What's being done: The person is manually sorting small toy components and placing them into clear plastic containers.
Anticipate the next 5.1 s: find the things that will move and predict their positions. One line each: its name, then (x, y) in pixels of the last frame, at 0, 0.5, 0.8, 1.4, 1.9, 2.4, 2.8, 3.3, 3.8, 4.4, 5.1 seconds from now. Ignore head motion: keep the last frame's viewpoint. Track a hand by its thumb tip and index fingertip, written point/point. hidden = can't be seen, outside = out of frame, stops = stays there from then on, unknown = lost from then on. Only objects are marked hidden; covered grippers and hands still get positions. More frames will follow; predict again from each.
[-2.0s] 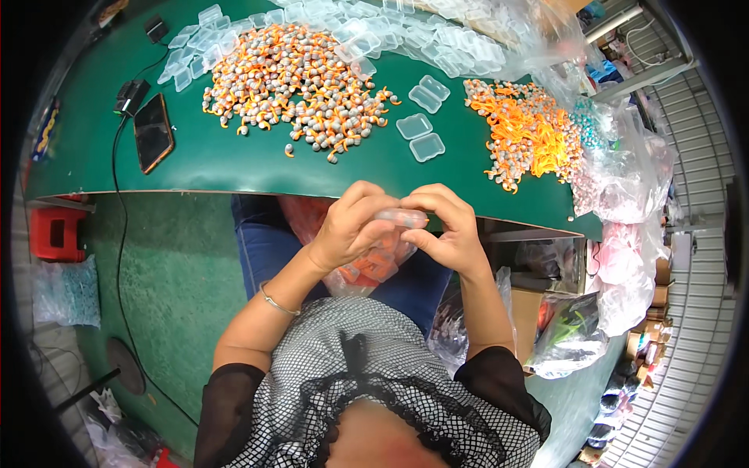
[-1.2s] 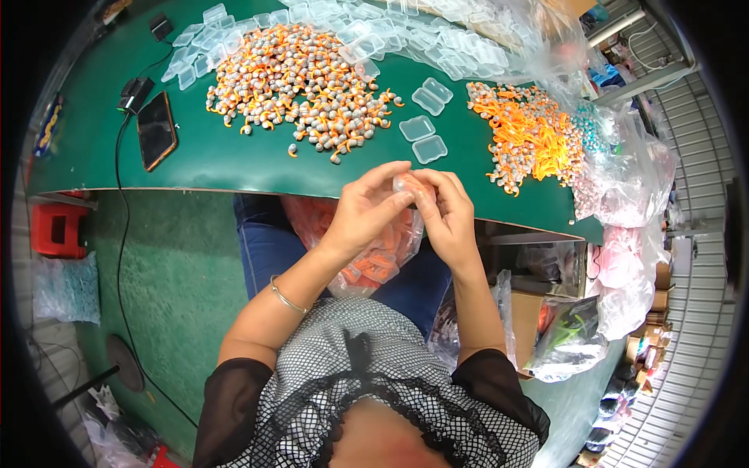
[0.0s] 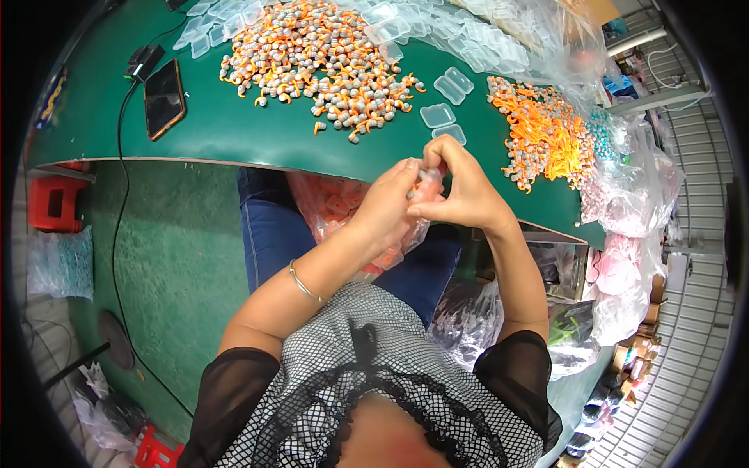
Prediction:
clear plastic case with orange parts: (427, 187) (419, 177) (423, 176) (411, 184) (421, 175) (424, 192) (411, 223) hidden hidden hidden hidden
clear hinged plastic case: (444, 124) (444, 124) (444, 124) (444, 124) (444, 124) (444, 124) (444, 124) (435, 147) stops
small gray and orange piece: hidden hidden hidden hidden hidden hidden hidden hidden (364, 139) (434, 163) (432, 166)
small gray and orange piece: hidden hidden hidden hidden hidden hidden hidden hidden (505, 171) (441, 163) (440, 166)
left hand: (412, 158)/(433, 162) (396, 144)/(426, 147) (398, 144)/(425, 144) (393, 145)/(425, 144) (417, 162)/(432, 143) (411, 199)/(414, 180) (404, 233)/(403, 214) (361, 162)/(357, 147) (361, 144)/(360, 136) (429, 165)/(429, 159) (430, 176)/(431, 147)
right hand: (413, 207)/(428, 165) (426, 204)/(417, 151) (428, 198)/(419, 151) (409, 199)/(409, 148) (413, 193)/(419, 148) (431, 200)/(428, 178) (450, 160)/(450, 146) (433, 176)/(435, 165) (502, 174)/(507, 166) (441, 167)/(445, 162) (528, 135)/(524, 130)

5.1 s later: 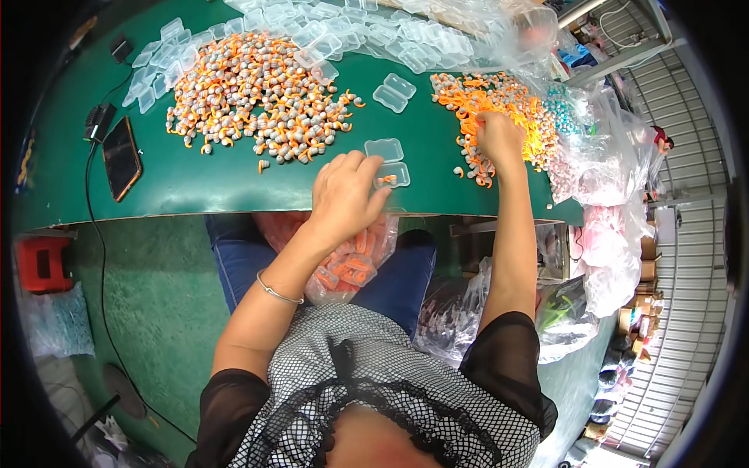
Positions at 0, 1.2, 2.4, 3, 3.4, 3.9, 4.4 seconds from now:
clear hinged plastic case: (389, 163) (387, 166) (399, 179) (399, 208) hidden hidden hidden
clear hinged plastic case: (394, 92) (394, 92) (394, 92) (394, 92) (397, 131) (395, 142) (395, 142)
coiled orange cord: (481, 121) (389, 178) (399, 178) (399, 207) hidden hidden hidden
left hand: (384, 190)/(380, 161) (386, 196)/(382, 169) (387, 193)/(387, 165) (395, 214)/(383, 205) (369, 167)/(367, 156) (359, 107)/(360, 109) (374, 122)/(374, 117)
right hand: (484, 127)/(479, 122) (405, 173)/(396, 166) (419, 194)/(421, 173) (394, 131)/(392, 121) (401, 156)/(401, 149) (456, 128)/(455, 123) (437, 102)/(438, 99)

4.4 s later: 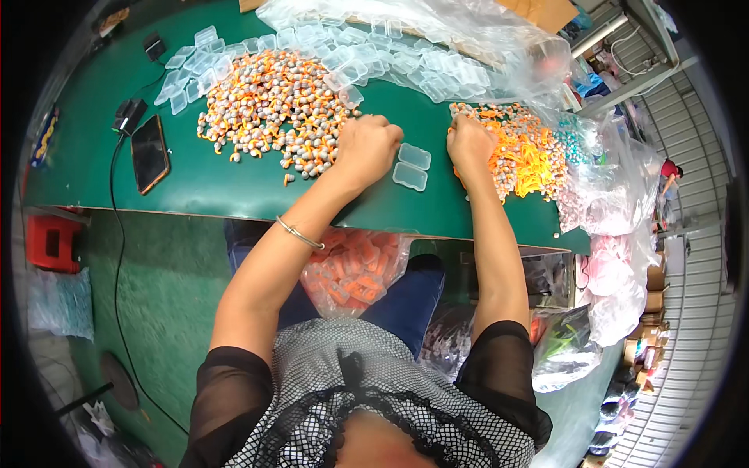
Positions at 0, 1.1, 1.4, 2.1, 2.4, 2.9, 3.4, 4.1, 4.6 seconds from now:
clear hinged plastic case: (412, 167) (412, 167) (413, 171) (413, 174) (411, 172) (414, 173) (416, 177) (417, 183) (420, 186)
coiled orange cord: hidden (461, 173) (461, 176) (416, 172) (408, 179) (413, 179) (413, 183) (414, 185) (417, 189)
left hand: (394, 146)/(394, 141) (404, 186)/(406, 163) (403, 192)/(405, 169) (405, 196)/(404, 172) (404, 195)/(402, 170) (405, 194)/(402, 171) (406, 195)/(403, 162) (406, 195)/(408, 166) (408, 197)/(408, 175)
right hand: (453, 130)/(455, 127) (469, 173)/(472, 169) (464, 181)/(467, 173) (430, 175)/(429, 167) (420, 185)/(421, 179) (439, 165)/(431, 150) (431, 172)/(433, 161) (435, 194)/(433, 173) (434, 207)/(436, 180)

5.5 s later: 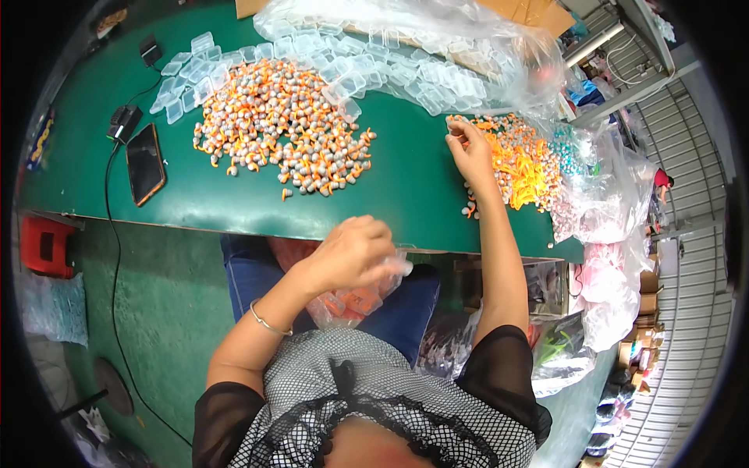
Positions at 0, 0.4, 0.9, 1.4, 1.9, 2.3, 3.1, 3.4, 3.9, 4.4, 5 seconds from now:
clear hinged plastic case: hidden hidden hidden hidden hidden (448, 190) (448, 190) (448, 190) (448, 190) (469, 219) (411, 284)
bunch of empty clear cases: (433, 81) (433, 81) (421, 92) (397, 129) (383, 132) (393, 135) (403, 146) stops
left hand: (400, 272)/(387, 256) (394, 237)/(391, 227) (396, 250)/(398, 235) (397, 249)/(400, 234) (401, 249)/(400, 239) (397, 237)/(397, 225) (376, 214)/(375, 210) (333, 200)/(333, 194) (340, 212)/(341, 202) (318, 198)/(319, 184) (328, 191)/(322, 190)
right hand: (446, 136)/(450, 124) (462, 80)/(481, 73) (434, 86)/(440, 80) (401, 124)/(400, 100) (307, 51)/(320, 40) (362, 81)/(371, 74) (445, 252)/(451, 237) (441, 252)/(443, 244) (439, 220)/(459, 179) (463, 229)/(465, 225) (412, 245)/(407, 242)

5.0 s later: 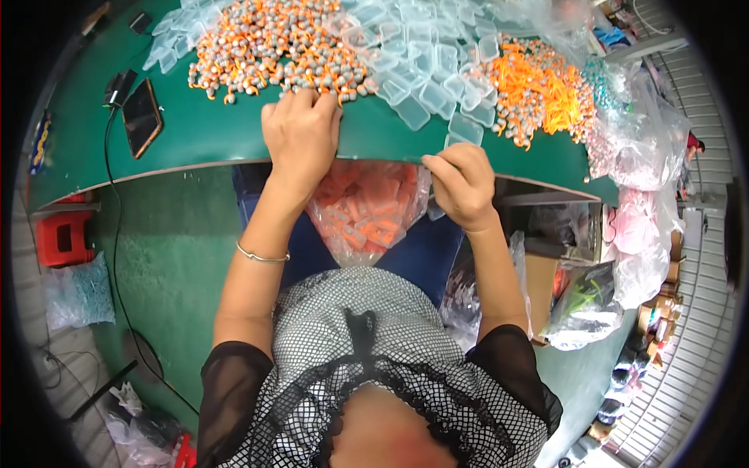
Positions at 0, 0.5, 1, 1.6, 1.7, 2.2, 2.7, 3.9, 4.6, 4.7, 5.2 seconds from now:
small gray and orange piece: hidden (335, 107) (336, 109) (446, 152) (449, 153) (454, 154) hidden (455, 161) stops
small gray and orange piece: hidden hidden hidden (490, 129) (490, 127) (467, 154) hidden (464, 166) stops
left hand: (337, 109)/(330, 108) (328, 109)/(327, 101) (321, 113)/(329, 102) (443, 153)/(445, 145) (444, 153)/(445, 147) (451, 171)/(454, 147) stops
right hand: (436, 165)/(430, 159) (456, 235)/(456, 230) (476, 223)/(478, 218) (489, 134)/(496, 124) (488, 132)/(493, 123) (473, 162)/(471, 157) (461, 162)/(461, 155) (522, 94)/(516, 95) (519, 100)/(512, 92) (520, 100)/(513, 94) (524, 99)/(516, 99)

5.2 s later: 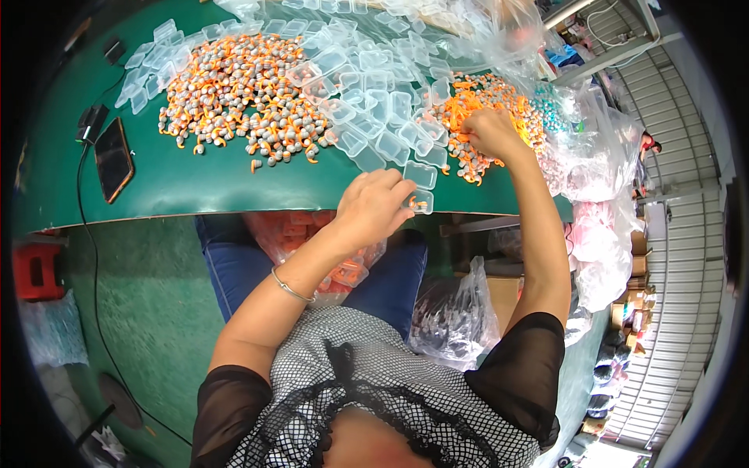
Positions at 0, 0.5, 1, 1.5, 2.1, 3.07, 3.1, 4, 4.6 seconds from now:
clear hinged plastic case: (433, 153) (433, 153) (433, 153) (433, 153) (433, 153) (432, 144) (432, 146) (416, 188) (414, 185)
coiled orange cord: (467, 129) (473, 132) (421, 195) (417, 196) (416, 197) hidden hidden hidden hidden
small gray and orange piece: hidden hidden hidden hidden hidden hidden hidden (311, 150) (331, 171)
left hand: (408, 213)/(411, 188) (408, 213)/(411, 188) (405, 213)/(408, 189) (406, 213)/(407, 190) (406, 212)/(407, 186) (368, 246)/(356, 239) (358, 244)/(348, 238) (308, 157)/(305, 155) (327, 171)/(327, 163)
right hand: (476, 133)/(468, 134) (475, 134)/(469, 124) (430, 203)/(428, 190) (437, 186)/(435, 175) (427, 185)/(430, 165) (429, 150)/(430, 145) (429, 150)/(431, 146) (424, 215)/(427, 209) (447, 170)/(449, 163)

